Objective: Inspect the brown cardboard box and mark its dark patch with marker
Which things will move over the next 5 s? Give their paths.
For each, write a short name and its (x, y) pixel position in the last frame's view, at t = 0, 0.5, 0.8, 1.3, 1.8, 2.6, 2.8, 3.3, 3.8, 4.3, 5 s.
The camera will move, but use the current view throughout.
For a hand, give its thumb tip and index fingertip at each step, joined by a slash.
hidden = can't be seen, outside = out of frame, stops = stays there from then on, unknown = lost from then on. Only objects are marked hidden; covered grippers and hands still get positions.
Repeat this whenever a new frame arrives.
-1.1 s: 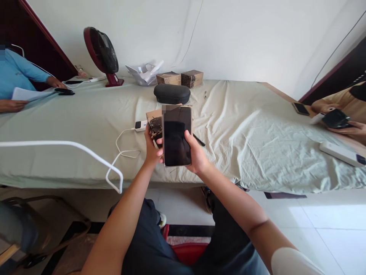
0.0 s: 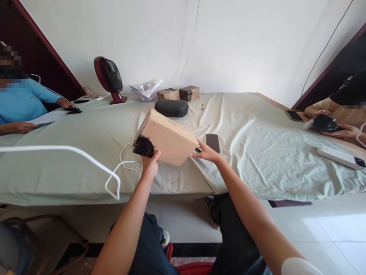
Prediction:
brown cardboard box with dark patch: (166, 138) (173, 136) (174, 138) (176, 138) (176, 138) (181, 128) (179, 128) (183, 137) (180, 142) (170, 138) (152, 138)
left hand: (160, 151)/(146, 139) (158, 155)/(148, 138) (166, 157)/(155, 143) (166, 157)/(156, 143) (166, 155)/(156, 144) (172, 147)/(165, 145) (171, 151)/(163, 146) (160, 162)/(147, 140) (167, 165)/(153, 140) (166, 158)/(157, 143) (151, 155)/(154, 145)
right hand: (188, 155)/(188, 137) (198, 148)/(195, 127) (199, 149)/(193, 132) (197, 151)/(192, 133) (197, 148)/(193, 130) (203, 142)/(211, 119) (202, 143)/(212, 119) (199, 146)/(201, 121) (189, 161)/(185, 134) (184, 162)/(188, 127) (184, 161)/(195, 124)

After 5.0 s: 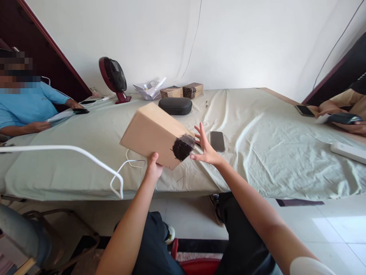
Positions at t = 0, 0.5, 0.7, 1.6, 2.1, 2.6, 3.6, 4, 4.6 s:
brown cardboard box with dark patch: (157, 136) (171, 134) (179, 136) (192, 132) (185, 140) (185, 143) (177, 139) (167, 147) (172, 145)
left hand: (156, 153)/(159, 143) (156, 152)/(162, 138) (160, 156)/(152, 136) (175, 159)/(163, 138) unknown
right hand: (189, 159)/(199, 122) (196, 143)/(202, 120) (205, 134)/(202, 123) (204, 141)/(203, 124) (194, 159)/(191, 129) (203, 142)/(194, 128) (188, 158)/(193, 125) (185, 169)/(184, 133) (187, 161)/(188, 132)

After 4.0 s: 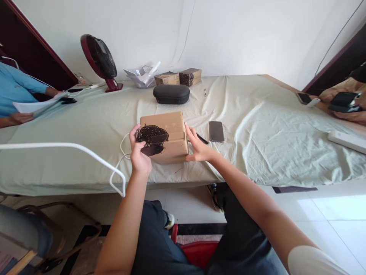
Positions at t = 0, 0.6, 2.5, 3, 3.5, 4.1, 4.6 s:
brown cardboard box with dark patch: (164, 137) (169, 135) hidden hidden (164, 132) (158, 131) (160, 131)
black marker pen: (202, 138) (202, 138) (200, 133) (197, 136) (219, 111) (198, 134) (197, 136)
left hand: (143, 142)/(138, 124) (151, 135)/(153, 123) unknown
right hand: (183, 160)/(181, 123) (186, 153)/(186, 122) (180, 137)/(178, 136) (176, 139)/(176, 139) (209, 111)/(209, 103) (200, 138)/(199, 135) (203, 142)/(202, 140)

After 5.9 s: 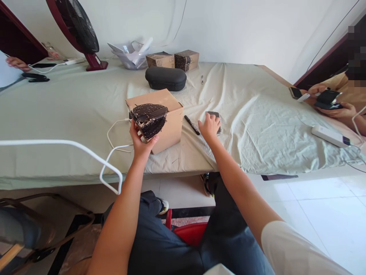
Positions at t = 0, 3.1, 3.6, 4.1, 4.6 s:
brown cardboard box with dark patch: (156, 120) (163, 121) (169, 119) (177, 124) (177, 124)
black smartphone: (214, 121) (213, 128) (224, 125) stops
left hand: (158, 138)/(135, 119) (163, 135)/(144, 118) (167, 140)/(163, 129) (160, 147)/(148, 131) (164, 147)/(155, 133)
right hand: (200, 122)/(206, 115) (215, 127)/(217, 128) (193, 147)/(185, 131) (200, 149)/(193, 123) (200, 151)/(202, 109)

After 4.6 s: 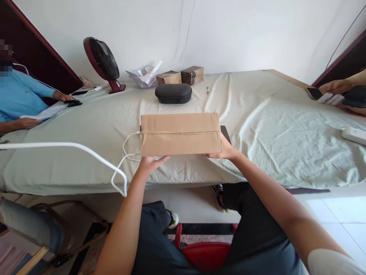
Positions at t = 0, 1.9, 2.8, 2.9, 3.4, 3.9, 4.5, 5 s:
brown cardboard box with dark patch: (181, 134) (181, 140) (182, 142) (180, 142) (185, 136) (189, 135) (187, 138) (191, 130)
left hand: (169, 158)/(161, 144) (164, 160)/(143, 129) (171, 157)/(150, 132) (166, 154)/(151, 134) (169, 151)/(169, 140) (174, 153)/(175, 140) (171, 151)/(172, 136) (155, 144)/(160, 133)
right hand: (205, 160)/(205, 120) (205, 155)/(212, 111) (222, 146)/(196, 132) (219, 128)/(196, 130) (208, 129)/(206, 131) (208, 130)/(209, 127) (205, 135)/(208, 124) (213, 129)/(213, 123)

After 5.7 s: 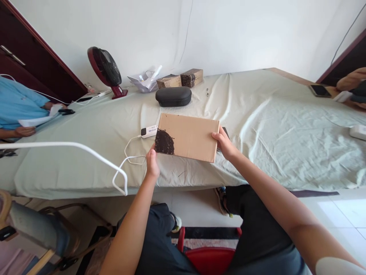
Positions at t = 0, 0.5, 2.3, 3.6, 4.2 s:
brown cardboard box with dark patch: (187, 137) (192, 132) (197, 126) (198, 127) (195, 129)
left hand: (151, 149)/(160, 139) (152, 150)/(162, 139) (143, 151)/(163, 138) (158, 145)/(158, 144) (159, 143)/(157, 143)
right hand: (210, 133)/(208, 126) (214, 130)/(213, 125) (221, 123)/(215, 123) (222, 122)/(218, 123) (220, 124)/(215, 123)

